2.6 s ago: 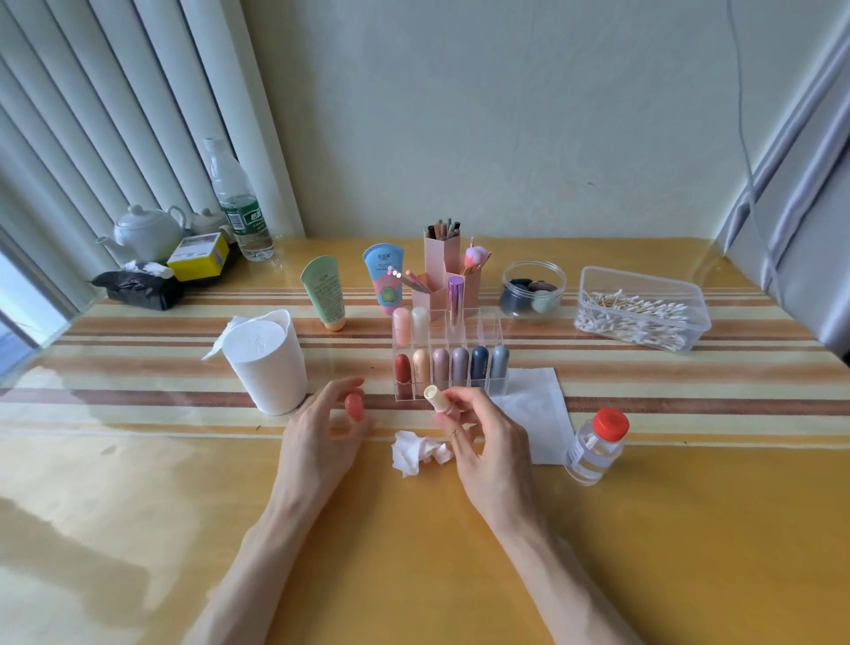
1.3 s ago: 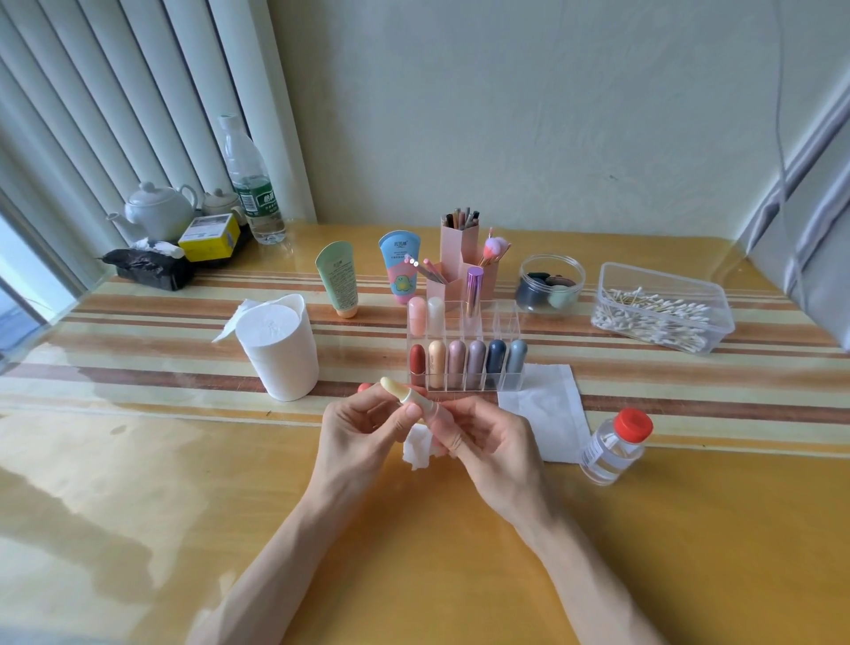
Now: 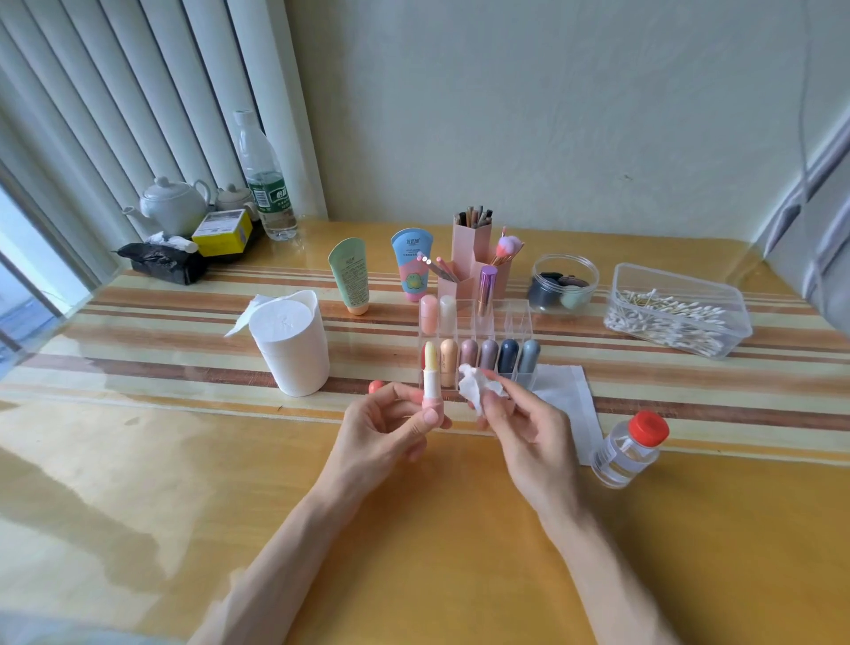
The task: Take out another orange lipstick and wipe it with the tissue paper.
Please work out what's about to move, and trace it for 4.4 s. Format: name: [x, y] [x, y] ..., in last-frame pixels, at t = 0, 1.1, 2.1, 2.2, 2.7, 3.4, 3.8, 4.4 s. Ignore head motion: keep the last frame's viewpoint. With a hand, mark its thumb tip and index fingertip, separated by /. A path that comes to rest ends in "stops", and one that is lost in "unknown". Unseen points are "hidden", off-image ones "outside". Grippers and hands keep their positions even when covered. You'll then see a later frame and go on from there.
open lipstick with pale yellow tip and pink base: [432, 382] [441, 389] [454, 395] [454, 395] [452, 393] [451, 394] [455, 397] [464, 394]
crumpled white tissue: [478, 387] [458, 443] [484, 395] [481, 396] [463, 400] [462, 397] [446, 397] [452, 404]
left hand: [436, 410]/[433, 410] [440, 416]/[435, 416] [452, 424]/[443, 422] [453, 426]/[444, 423] [449, 423]/[444, 422] [447, 423]/[454, 425] [442, 419]/[455, 438] [445, 413]/[461, 439]
right hand: [483, 394]/[475, 373] [469, 407]/[469, 414] [492, 390]/[493, 378] [481, 396]/[486, 380] [462, 423]/[463, 392] [466, 408]/[461, 395] [452, 421]/[440, 406] [455, 411]/[439, 415]

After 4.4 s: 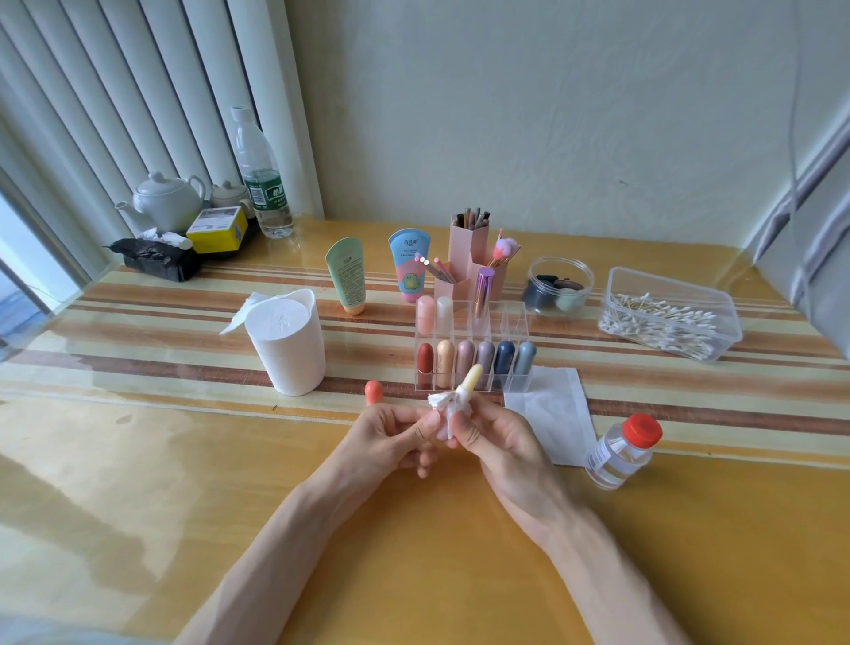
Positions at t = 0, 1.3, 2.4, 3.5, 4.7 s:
crumpled white tissue: [449, 404] [457, 392] [459, 392] stops
left hand: [442, 413]/[458, 440] [454, 425]/[442, 419] [443, 412]/[456, 416] [449, 416]/[450, 419] [456, 430]/[456, 422]
right hand: [452, 411]/[436, 416] [459, 397]/[443, 411] [460, 397]/[446, 401] [463, 401]/[450, 410] [464, 405]/[453, 414]

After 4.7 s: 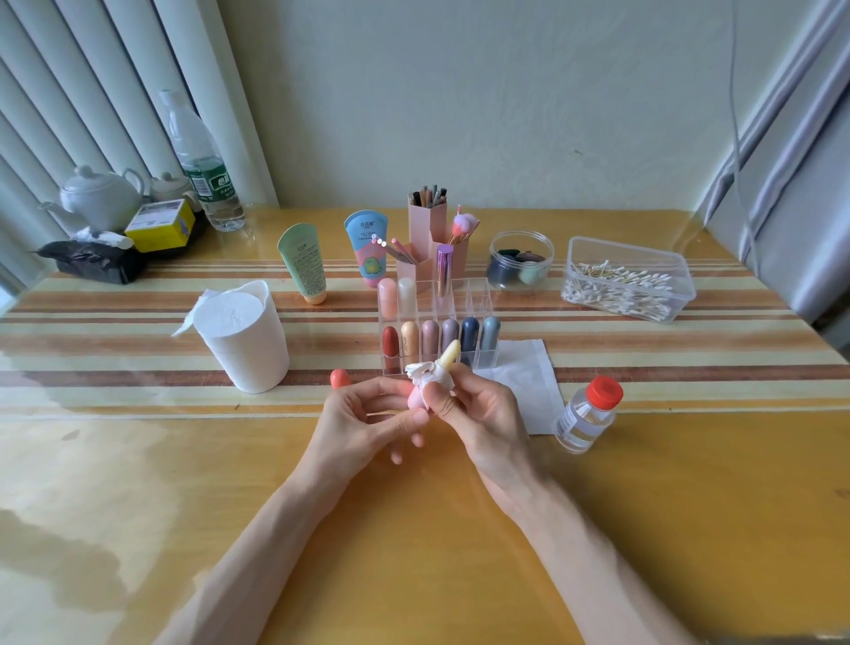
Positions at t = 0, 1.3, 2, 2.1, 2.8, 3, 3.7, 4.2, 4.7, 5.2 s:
open lipstick with pale yellow tip and pink base: [437, 372] [441, 373] [438, 375] [437, 376] [439, 376] [435, 378] [434, 377] [362, 357] [355, 354] [352, 356]
left hand: [424, 410]/[424, 402] [412, 401]/[425, 408] [413, 397]/[427, 410] [417, 405]/[419, 409] [410, 399]/[426, 402] [419, 414]/[411, 406] [423, 416]/[412, 396] [386, 382]/[378, 374] [362, 370]/[348, 371] [367, 374]/[343, 374]
right hand: [429, 385]/[419, 395] [429, 385]/[420, 389] [426, 388]/[417, 387] [424, 387]/[416, 391] [427, 389]/[418, 388] [424, 386]/[414, 391] [426, 387]/[416, 389] [431, 384]/[427, 370] [424, 385]/[419, 372] [427, 380]/[417, 373]

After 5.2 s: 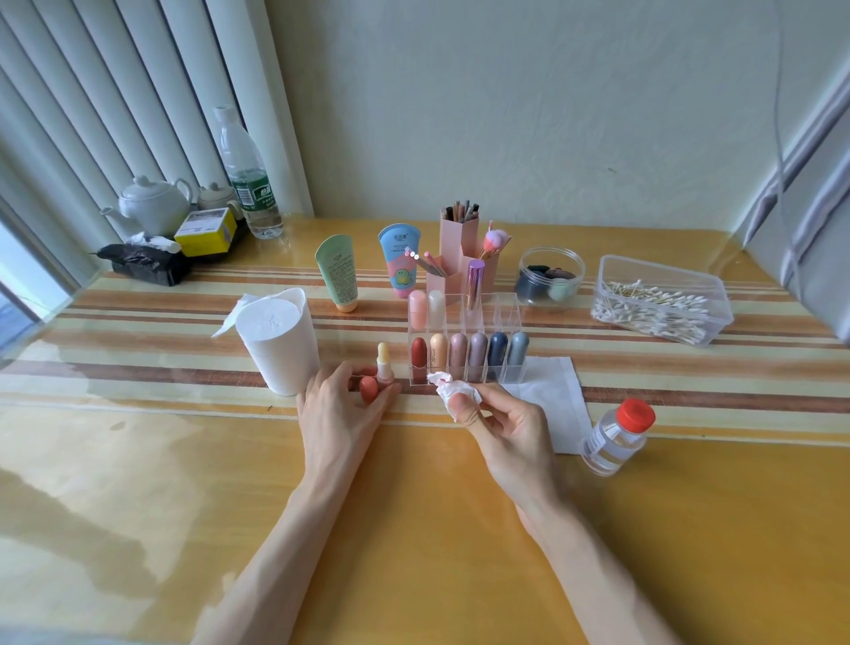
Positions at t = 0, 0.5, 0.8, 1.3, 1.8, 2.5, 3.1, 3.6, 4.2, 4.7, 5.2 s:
orange lipstick cap: [369, 388] [369, 388] [366, 388] [407, 389] [415, 398] [423, 401] stops
crumpled white tissue: [454, 390] [459, 390] [455, 391] [449, 398] [449, 410] [459, 412] [466, 408] stops
left hand: [395, 384]/[372, 382] [403, 398]/[370, 370] [371, 391]/[362, 393] [396, 391]/[402, 393] [411, 399]/[418, 408] [411, 398]/[422, 410] [430, 411]/[429, 402] [427, 406]/[425, 396] [420, 403]/[430, 406] [422, 410]/[425, 403] [429, 409]/[428, 392]
right hand: [456, 393]/[445, 385] [461, 393]/[451, 387] [458, 394]/[448, 389] [446, 403]/[442, 383] [439, 411]/[433, 396] [440, 408]/[430, 400] [446, 404]/[435, 398] [447, 406]/[437, 400] [443, 410]/[432, 403] [443, 407]/[433, 401] [441, 406]/[434, 409]

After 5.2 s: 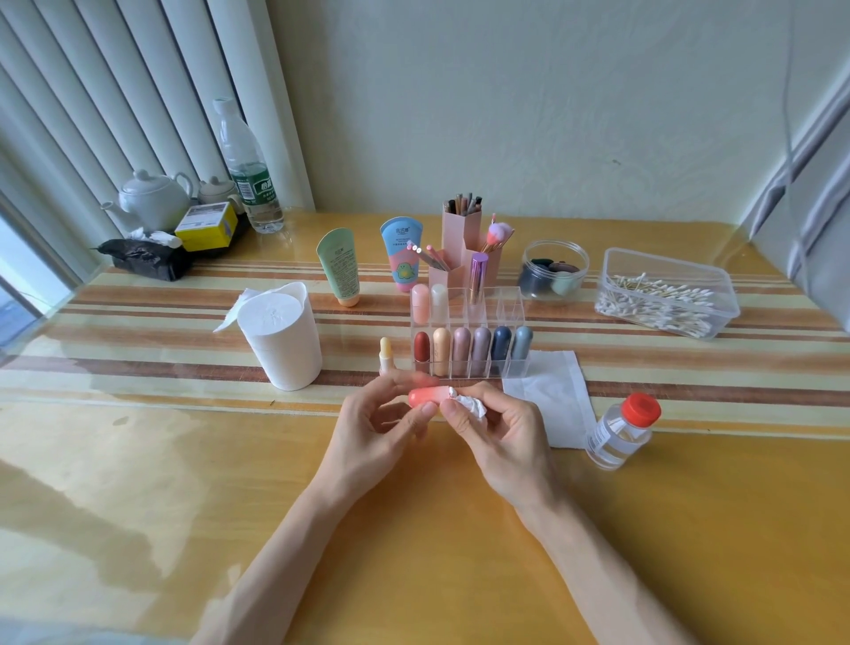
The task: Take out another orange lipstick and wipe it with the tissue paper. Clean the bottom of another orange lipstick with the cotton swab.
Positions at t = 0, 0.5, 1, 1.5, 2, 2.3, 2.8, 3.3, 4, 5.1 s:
open lipstick with pale yellow tip and pink base: [386, 359] [386, 359] [386, 359] [386, 359] [386, 359] [386, 359] [386, 359] [388, 362] [416, 357] [435, 376]
orange lipstick cap: [429, 396] [432, 396] [433, 395] [427, 398] [426, 395] [359, 386] stops
crumpled white tissue: [470, 406] [468, 405] [468, 404] [467, 406] [469, 400] [455, 413] [439, 430] stops
cotton swab: hidden hidden hidden hidden hidden hidden hidden [499, 392] [463, 378] [446, 397]
left hand: [433, 403]/[432, 386] [421, 386]/[434, 399] [421, 387]/[430, 417] [432, 404]/[431, 395] [429, 400]/[429, 388] [366, 393]/[369, 387] [366, 392]/[360, 376] [398, 380]/[383, 378] [434, 388]/[435, 387] [442, 405]/[449, 405]
right hand: [445, 401]/[438, 404] [446, 401]/[437, 398] [447, 398]/[439, 397] [445, 403]/[437, 404] [449, 399]/[438, 395] [445, 408]/[436, 400] [463, 403]/[462, 381] [518, 411]/[524, 410] [489, 390]/[478, 372] [457, 402]/[448, 388]

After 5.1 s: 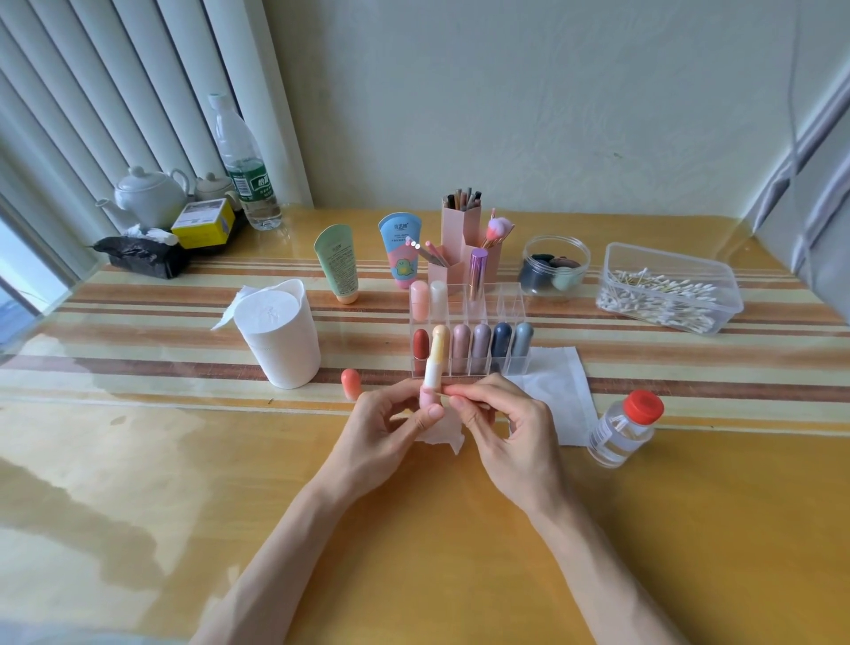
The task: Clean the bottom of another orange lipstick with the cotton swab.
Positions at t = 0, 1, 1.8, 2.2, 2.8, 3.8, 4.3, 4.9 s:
left hand: [440, 403]/[448, 403] [426, 398]/[440, 383] [427, 399]/[439, 384] [427, 400]/[429, 382] [427, 397]/[437, 374] [424, 402]/[427, 385] [425, 400]/[433, 384] [426, 402]/[433, 399]

